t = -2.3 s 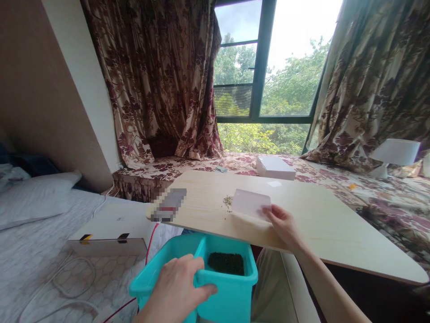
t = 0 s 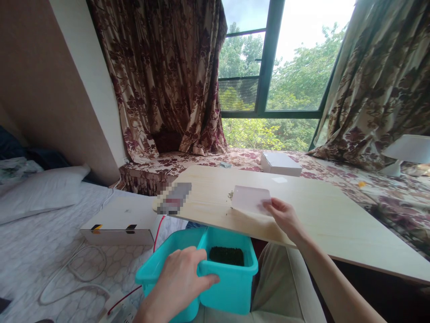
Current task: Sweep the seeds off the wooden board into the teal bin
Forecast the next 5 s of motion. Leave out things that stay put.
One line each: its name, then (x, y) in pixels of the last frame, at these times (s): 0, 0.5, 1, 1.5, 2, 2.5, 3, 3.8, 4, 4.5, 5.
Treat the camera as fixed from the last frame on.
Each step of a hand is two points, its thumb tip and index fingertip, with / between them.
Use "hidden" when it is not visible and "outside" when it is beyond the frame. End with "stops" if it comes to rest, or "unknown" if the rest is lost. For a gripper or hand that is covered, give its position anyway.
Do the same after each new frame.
teal two-compartment bin: (202, 260) (202, 260) (202, 262) (202, 263) (200, 264) (200, 264) (198, 264) (222, 263) stops
translucent white plastic scraper: (251, 200) (251, 201) (246, 204) (247, 202) (238, 210) (255, 198) (218, 201) (267, 192) (265, 198) stops
small pile of seeds: (230, 196) (230, 195) (232, 196) (234, 197) (236, 198) (236, 198) (236, 198) (236, 198) (245, 196) stops
left hand: (211, 274)/(201, 273) (211, 275)/(200, 273) (210, 275)/(201, 273) (210, 277)/(200, 276) (209, 280)/(197, 278) (208, 279)/(196, 279) (207, 281)/(197, 278) (235, 285)/(221, 276) (234, 284)/(222, 275) (231, 283)/(220, 275) (231, 282)/(220, 276)
right hand: (263, 201)/(260, 202) (263, 204)/(259, 203) (259, 204)/(254, 205) (260, 205)/(256, 205) (253, 216)/(248, 214) (263, 203)/(260, 204) (228, 205)/(224, 207) (276, 200)/(272, 199) (276, 202)/(272, 203) (282, 202)/(278, 201) (280, 203)/(276, 203)

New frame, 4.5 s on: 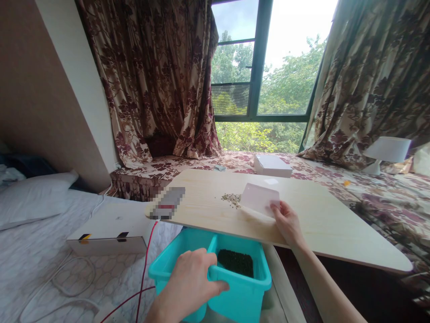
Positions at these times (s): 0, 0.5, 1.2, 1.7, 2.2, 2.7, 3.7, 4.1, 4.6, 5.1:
teal two-compartment bin: (211, 264) (211, 264) (211, 261) (210, 262) (210, 262) (207, 262) (205, 262) (203, 260) (219, 268) (216, 266)
translucent white plastic scraper: (260, 199) (257, 201) (263, 203) (263, 204) (253, 202) (247, 207) (245, 199) (242, 206) (261, 200) (253, 200)
small pile of seeds: (232, 199) (232, 200) (235, 198) (235, 199) (229, 198) (226, 197) (224, 196) (223, 196) (231, 198) (229, 197)
left hand: (223, 284)/(212, 277) (223, 283)/(212, 277) (222, 286)/(212, 276) (222, 285)/(212, 276) (222, 283)/(211, 275) (219, 280)/(208, 274) (217, 278)/(207, 271) (215, 276)/(203, 270) (232, 292)/(218, 280) (230, 292)/(217, 279)
right hand: (271, 202)/(268, 202) (269, 203)/(266, 204) (276, 205)/(271, 203) (277, 207)/(272, 206) (265, 204)/(262, 205) (261, 209)/(257, 209) (254, 202)/(252, 203) (253, 207)/(250, 208) (271, 202)/(269, 202) (263, 202)/(261, 203)

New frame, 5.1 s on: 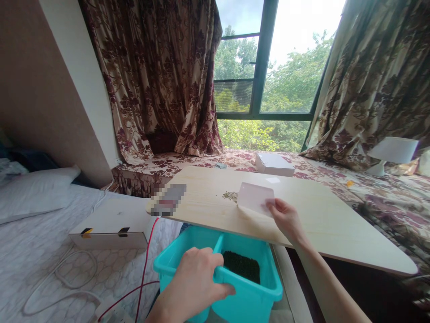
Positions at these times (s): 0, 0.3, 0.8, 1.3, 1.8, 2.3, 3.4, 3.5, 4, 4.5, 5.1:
teal two-compartment bin: (218, 265) (216, 263) (214, 262) (215, 260) (214, 261) (213, 261) (214, 263) (214, 263) (214, 263) (214, 263) (234, 268)
translucent white plastic scraper: (256, 198) (257, 197) (260, 199) (257, 199) (258, 200) (254, 220) (259, 200) (258, 201) (257, 201) (255, 213) (265, 203)
left hand: (231, 290)/(219, 277) (230, 286)/(216, 275) (229, 286)/(216, 275) (227, 281)/(214, 274) (226, 279)/(213, 272) (226, 280)/(212, 273) (227, 282)/(213, 276) (226, 282)/(213, 275) (226, 281)/(214, 275) (226, 280)/(215, 274) (251, 304)/(235, 283)
right hand: (266, 201)/(264, 202) (267, 200)/(264, 201) (271, 202)/(268, 203) (268, 202)/(265, 203) (269, 202)/(266, 202) (269, 215)/(263, 216) (270, 202)/(266, 203) (270, 203)/(266, 204) (269, 204)/(265, 205) (269, 213)/(265, 213) (276, 206)/(273, 205)

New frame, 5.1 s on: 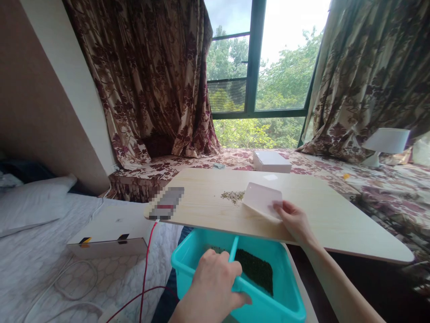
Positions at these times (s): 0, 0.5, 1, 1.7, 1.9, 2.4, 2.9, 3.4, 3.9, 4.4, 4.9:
teal two-compartment bin: (233, 268) (233, 269) (234, 268) (226, 269) (215, 265) (210, 264) stops
translucent white plastic scraper: (262, 201) (257, 205) (255, 203) (250, 203) (257, 196) (250, 197) (251, 196) (251, 196) (251, 198) (251, 195) (253, 195)
left hand: (251, 304)/(235, 283) (252, 303)/(236, 281) (253, 301)/(237, 281) (241, 297)/(227, 282) (228, 287)/(216, 279) (222, 283)/(211, 276) (220, 282)/(209, 275) stops
right hand: (272, 203)/(270, 202) (268, 210)/(265, 210) (266, 206)/(263, 207) (261, 211)/(258, 210) (268, 199)/(266, 199) (261, 198)/(258, 199) stops

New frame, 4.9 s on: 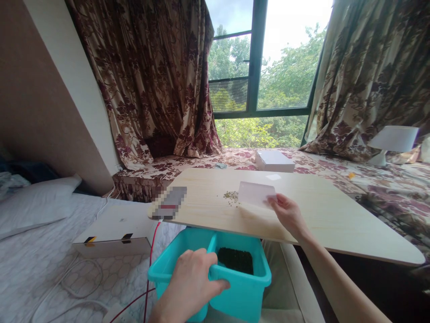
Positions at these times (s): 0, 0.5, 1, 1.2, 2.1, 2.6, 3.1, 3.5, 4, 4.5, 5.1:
teal two-compartment bin: (211, 264) (211, 261) (210, 261) (209, 261) (201, 256) (216, 255) (216, 253) (216, 251) (221, 251) (207, 251) (212, 248)
translucent white plastic scraper: (257, 195) (258, 195) (252, 206) (254, 199) (241, 203) (279, 196) (279, 196) (281, 196) (278, 196) (272, 196) (271, 191)
left hand: (223, 281)/(212, 275) (224, 281)/(212, 274) (222, 278)/(211, 273) (221, 277)/(210, 273) (213, 271)/(202, 267) (222, 280)/(215, 271) unknown
right hand: (266, 196)/(264, 197) (269, 197)/(266, 199) (266, 205)/(262, 206) (267, 202)/(262, 203) (253, 201)/(250, 203) (288, 200)/(287, 199) (289, 199)/(289, 198) (290, 198)/(291, 198) (288, 200)/(287, 199) (284, 198)/(282, 197) (282, 196)/(279, 195)

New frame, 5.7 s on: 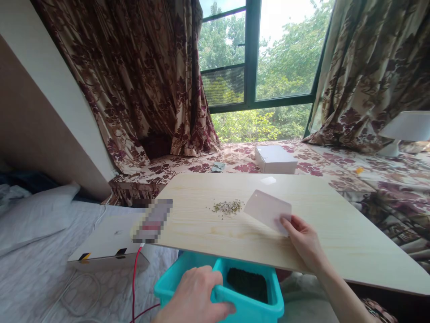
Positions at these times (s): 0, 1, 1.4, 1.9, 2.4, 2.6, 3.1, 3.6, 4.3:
teal two-compartment bin: (218, 287) (209, 285) (194, 284) (194, 290) (202, 289) (209, 292) (209, 298) (188, 295) (205, 308)
translucent white plastic scraper: (268, 211) (248, 208) (241, 208) (238, 210) (235, 214) (236, 212) (233, 214) (227, 219) (256, 210)
small pile of seeds: (227, 207) (221, 209) (217, 209) (216, 208) (214, 209) (214, 209) (213, 209) (209, 208) (221, 212)
left hand: (227, 307)/(215, 299) (220, 316)/(208, 300) (202, 310)/(191, 304) (206, 318)/(195, 311) (216, 314)/(206, 304) (225, 322)/(213, 308) outside/(212, 316) (199, 320)/(190, 316) outside
right hand: (280, 218)/(277, 216) (259, 213)/(259, 211) (252, 213)/(250, 213) (249, 214)/(247, 215) (246, 216)/(245, 219) (247, 215)/(246, 216) (244, 216)/(243, 217) (238, 220)/(237, 221) (266, 214)/(266, 212)

